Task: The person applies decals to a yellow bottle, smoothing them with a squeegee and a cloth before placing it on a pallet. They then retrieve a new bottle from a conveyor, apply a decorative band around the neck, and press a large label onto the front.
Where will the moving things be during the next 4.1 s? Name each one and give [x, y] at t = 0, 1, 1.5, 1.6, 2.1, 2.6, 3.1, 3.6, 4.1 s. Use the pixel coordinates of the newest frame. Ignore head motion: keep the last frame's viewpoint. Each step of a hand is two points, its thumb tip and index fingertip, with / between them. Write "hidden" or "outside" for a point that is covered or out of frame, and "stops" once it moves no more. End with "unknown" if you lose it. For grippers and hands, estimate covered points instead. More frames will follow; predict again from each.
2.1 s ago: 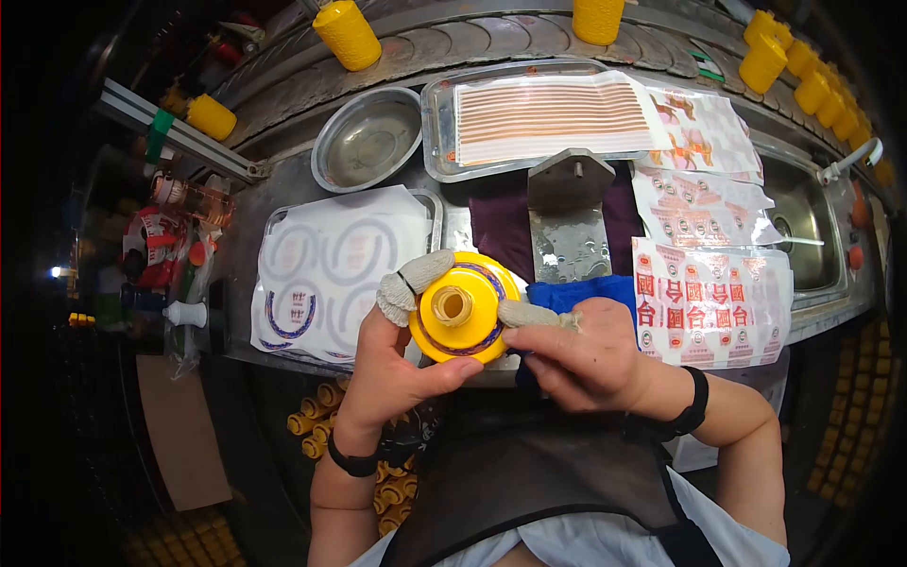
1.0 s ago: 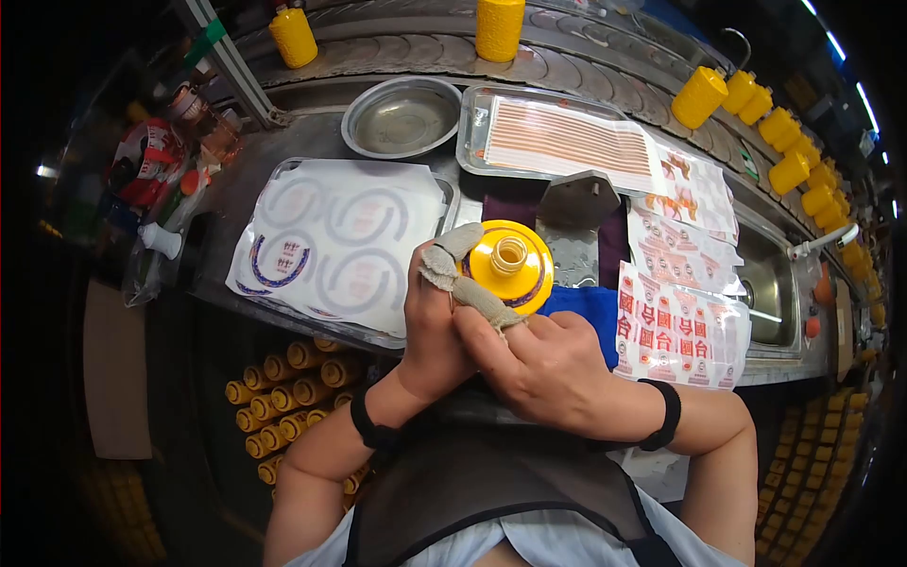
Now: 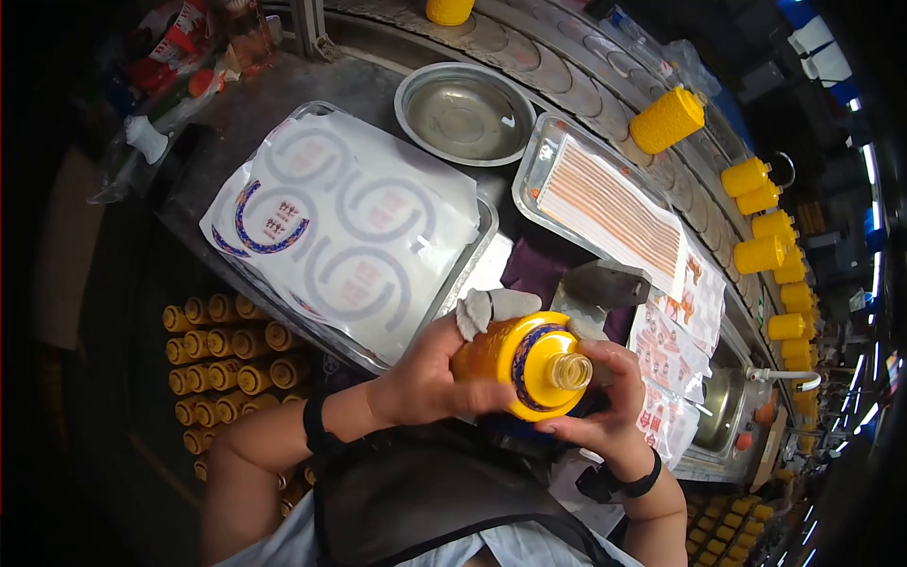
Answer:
yellow embossed bottle: [519, 366] [527, 368] [518, 366] [521, 365] [536, 363] [525, 371] [538, 379] [510, 325] [537, 371]
left hand: [514, 394]/[530, 306] [500, 363]/[521, 304] [497, 437]/[507, 368] [498, 442]/[508, 377] [489, 396]/[504, 364] [541, 333]/[558, 319] [536, 420]/[538, 330] [495, 402]/[507, 338] [512, 399]/[517, 315]
right hand: [531, 430]/[583, 349] [529, 436]/[580, 344] [528, 422]/[584, 341] [528, 420]/[584, 340] [533, 412]/[587, 334] [528, 415]/[585, 339] [542, 439]/[542, 354] [523, 437]/[525, 410] [546, 447]/[558, 432]

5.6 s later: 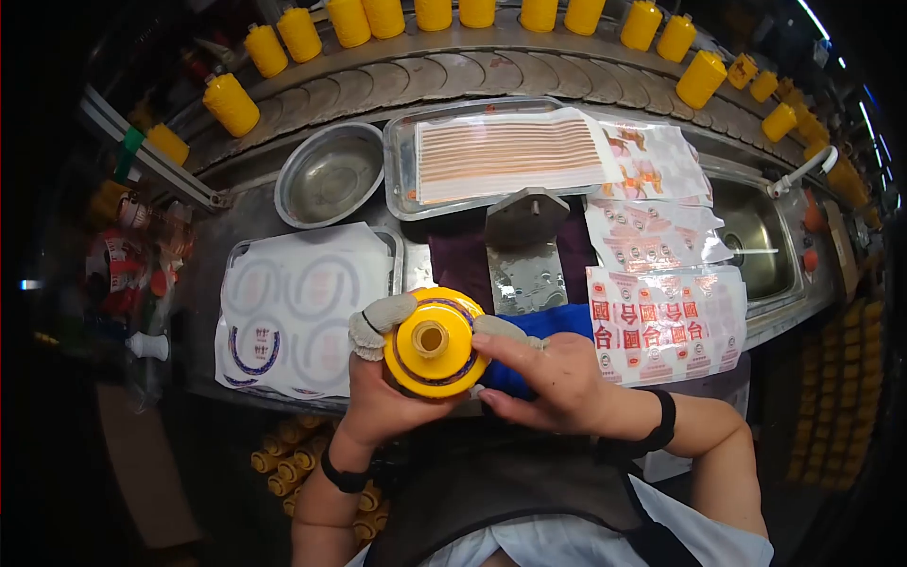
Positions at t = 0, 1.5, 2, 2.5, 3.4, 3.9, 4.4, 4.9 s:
yellow embossed bottle: [437, 344] [436, 337] [542, 335] [555, 310] stops
blue squeegee: hidden hidden hidden hidden [657, 163] [645, 146] [657, 149] [734, 213]
left hand: [468, 395]/[420, 305] [469, 395]/[442, 322] [583, 354]/[502, 267] [570, 322]/[502, 263] [570, 331]/[517, 265] [565, 335]/[511, 268] [569, 333]/[514, 266] [560, 335]/[517, 269]
right hand: [492, 394]/[478, 337] [538, 393]/[522, 367] [552, 407]/[597, 294] [570, 381]/[598, 282] [639, 136]/[639, 119] [621, 127]/[627, 105] [643, 118]/[646, 119] [719, 180]/[723, 186]

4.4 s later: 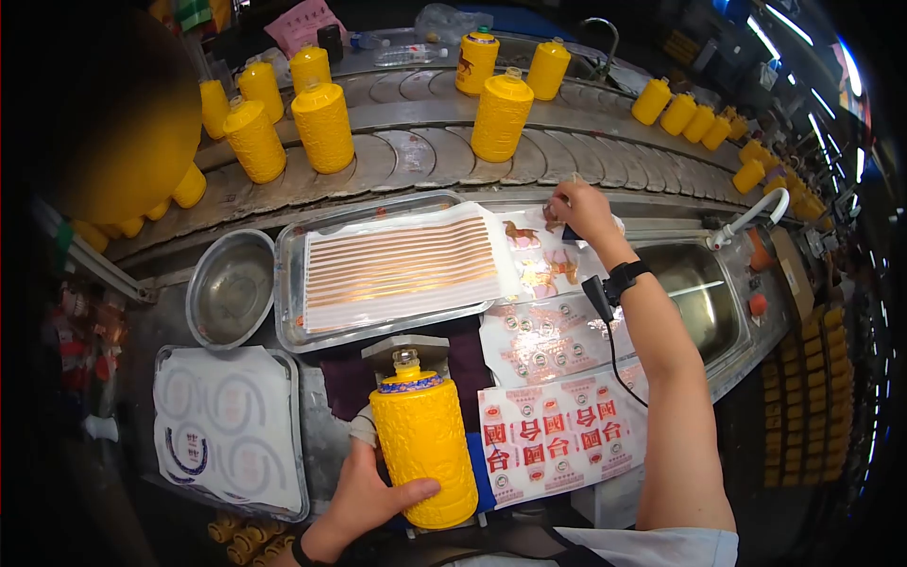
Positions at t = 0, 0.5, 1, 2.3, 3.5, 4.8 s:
brown horse decal: hidden [634, 257] [669, 324] [420, 443] [408, 437] [414, 437]
blue squeegee: [571, 232] [663, 289] [693, 335] hidden hidden hidden
left hand: [437, 483]/[390, 406] [431, 481]/[393, 409] [434, 478]/[392, 412] [385, 423]/[366, 382] [387, 441]/[362, 382] [386, 439]/[367, 384]
right hand: [555, 200]/[560, 199] [646, 255]/[651, 260] [681, 314]/[685, 318] [457, 474]/[464, 461] [420, 436]/[452, 411] [429, 433]/[458, 412]

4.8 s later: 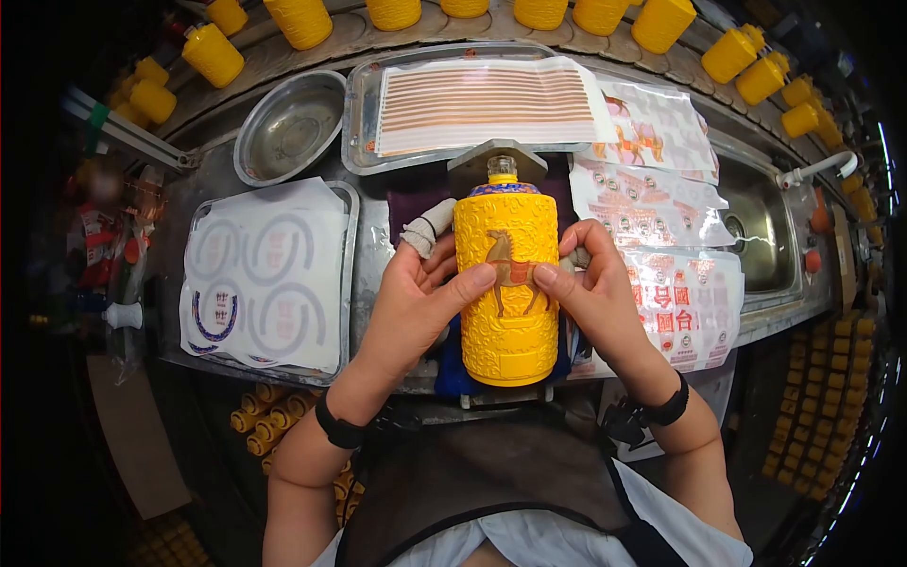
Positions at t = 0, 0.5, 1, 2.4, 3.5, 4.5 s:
left hand: [488, 267]/[458, 209] [488, 266]/[458, 209] [487, 269]/[462, 209] [488, 269]/[461, 211] [496, 272]/[468, 214] [459, 273]/[458, 227]
right hand: [533, 269]/[563, 251] [534, 270]/[563, 250] [560, 255]/[562, 255] [538, 272]/[566, 253] [542, 271]/[568, 257] [628, 212]/[617, 216]

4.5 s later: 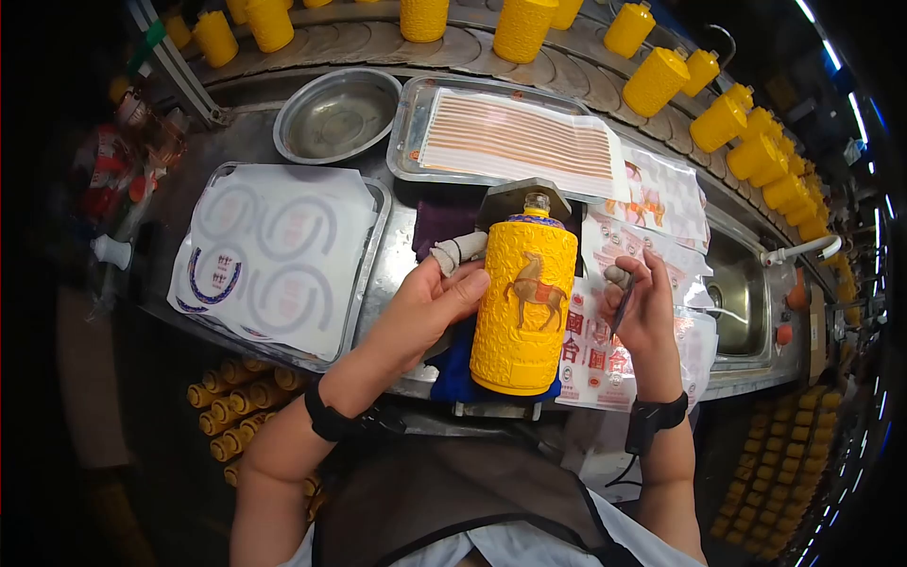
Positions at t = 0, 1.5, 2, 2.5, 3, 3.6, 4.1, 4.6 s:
blue squeegee: [622, 308] [548, 248] [561, 279] [600, 316] [602, 316] [576, 325] [603, 349] hidden
left hand: [490, 277]/[489, 241] [486, 288]/[491, 253] [489, 293]/[490, 253] [526, 301]/[499, 249] [528, 298]/[503, 253] [526, 298]/[503, 251] [522, 298]/[500, 246] [534, 342]/[524, 285]
right hand: [631, 258]/[620, 261] [536, 261]/[528, 231] [551, 273]/[559, 260] [594, 302]/[614, 291] [598, 305]/[619, 286] [577, 364]/[578, 353] [594, 365]/[603, 345] [568, 290]/[566, 299]

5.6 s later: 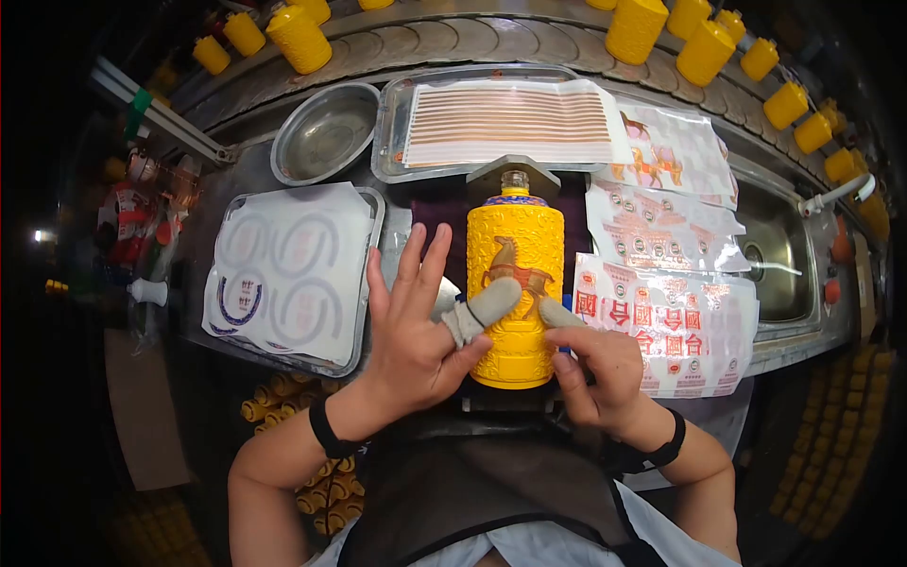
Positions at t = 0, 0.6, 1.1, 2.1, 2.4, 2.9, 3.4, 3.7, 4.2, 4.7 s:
blue squeegee: hidden hidden hidden [645, 351] [656, 347] [639, 350] [640, 354] [636, 359] [628, 359] [624, 357]
left hand: [486, 335]/[493, 291] [477, 319]/[481, 268] [482, 391]/[456, 290] [352, 309]/[345, 260] [228, 286]/[221, 253] [253, 243]/[241, 220] [253, 229]/[248, 199] [252, 229]/[250, 192] [254, 227]/[254, 189] [251, 216]/[252, 189]
right hand: [557, 357]/[551, 336] [528, 314]/[520, 287] [592, 331]/[583, 319] [631, 285]/[627, 274] [646, 284]/[639, 277] [627, 282]/[622, 275] [630, 288]/[625, 285] [625, 295]/[619, 292] [617, 297]/[614, 293] [614, 296]/[611, 290]

